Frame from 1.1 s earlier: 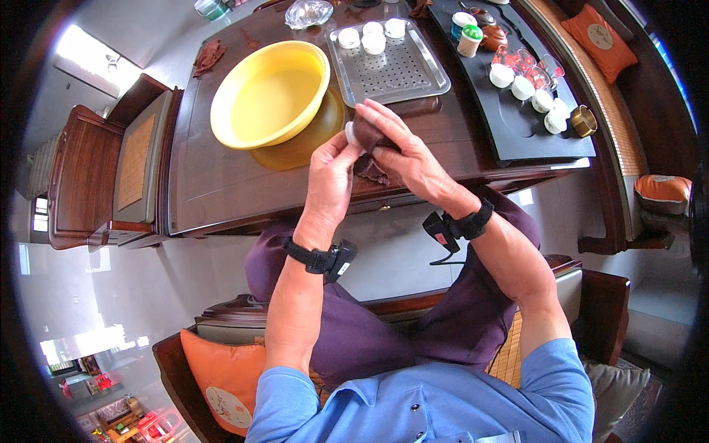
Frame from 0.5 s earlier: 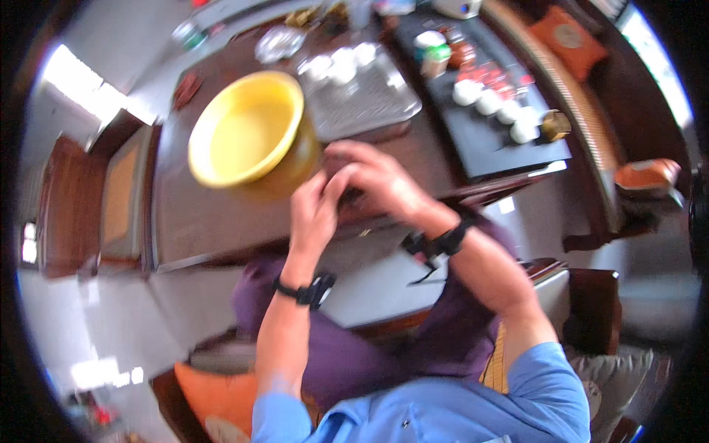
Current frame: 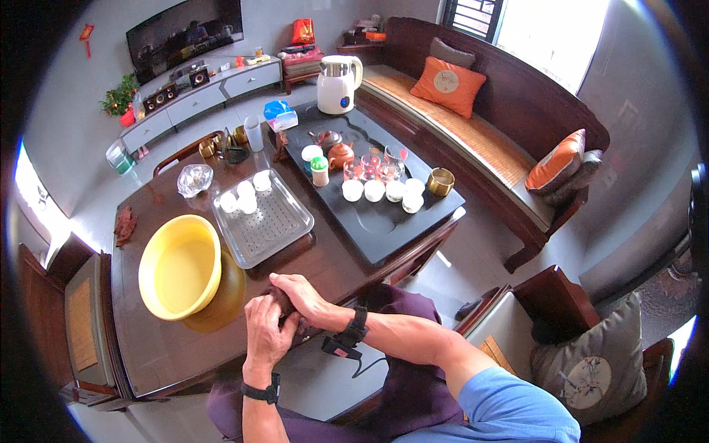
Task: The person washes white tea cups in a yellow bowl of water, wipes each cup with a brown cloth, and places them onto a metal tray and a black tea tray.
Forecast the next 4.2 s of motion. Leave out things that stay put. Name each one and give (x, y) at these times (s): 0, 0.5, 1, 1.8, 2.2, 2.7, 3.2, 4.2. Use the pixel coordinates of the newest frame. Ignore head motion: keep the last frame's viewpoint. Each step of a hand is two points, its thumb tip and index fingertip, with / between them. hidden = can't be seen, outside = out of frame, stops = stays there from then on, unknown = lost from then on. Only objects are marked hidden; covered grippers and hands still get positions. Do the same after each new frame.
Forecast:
white tea cup: hidden (275, 296) (273, 295) (270, 294) (271, 294) (271, 294) (264, 294) (246, 298)
brown cloth: (284, 303) (275, 287) (255, 292) (260, 287) (249, 281) (279, 290) (282, 299) (263, 291)
left hand: (295, 315)/(285, 302) (288, 317)/(286, 308) (260, 301)/(264, 299) (281, 305)/(278, 303) (259, 301)/(263, 297) (283, 311)/(276, 307) (274, 309)/(272, 303) (231, 292)/(240, 289)
right hand: (272, 274)/(276, 293) (272, 266)/(276, 286) (262, 292)/(255, 273) (270, 274)/(262, 283) (256, 294)/(249, 280) (269, 274)/(263, 294) (272, 273)/(281, 287) (256, 294)/(249, 277)

